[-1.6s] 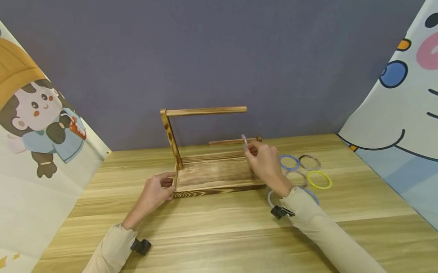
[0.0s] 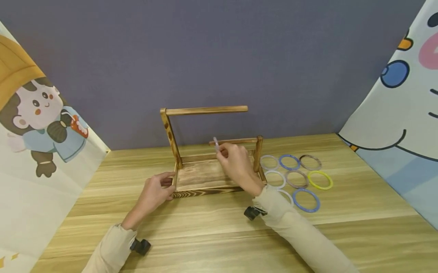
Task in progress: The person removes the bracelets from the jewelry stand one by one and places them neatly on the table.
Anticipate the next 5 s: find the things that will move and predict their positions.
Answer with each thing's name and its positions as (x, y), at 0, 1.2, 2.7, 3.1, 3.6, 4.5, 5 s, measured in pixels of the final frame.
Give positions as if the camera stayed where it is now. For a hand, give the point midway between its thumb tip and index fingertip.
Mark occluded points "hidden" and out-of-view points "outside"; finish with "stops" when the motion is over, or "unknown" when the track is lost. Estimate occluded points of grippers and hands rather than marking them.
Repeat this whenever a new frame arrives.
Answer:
translucent pale pink bracelet: (217, 146) (210, 154) (234, 166) (249, 166) (260, 167) (304, 177) (327, 182)
right hand: (218, 151) (213, 157) (242, 165) (258, 166) (271, 166) (320, 178) (344, 182)

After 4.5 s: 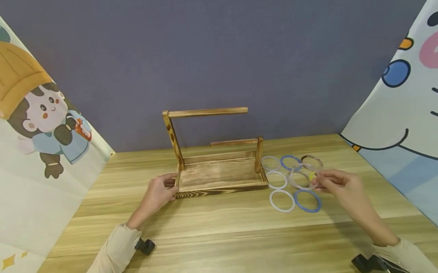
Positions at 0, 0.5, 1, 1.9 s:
translucent pale pink bracelet: (304, 177) (328, 182) (335, 194) hidden
right hand: (320, 178) (344, 182) (351, 192) unknown

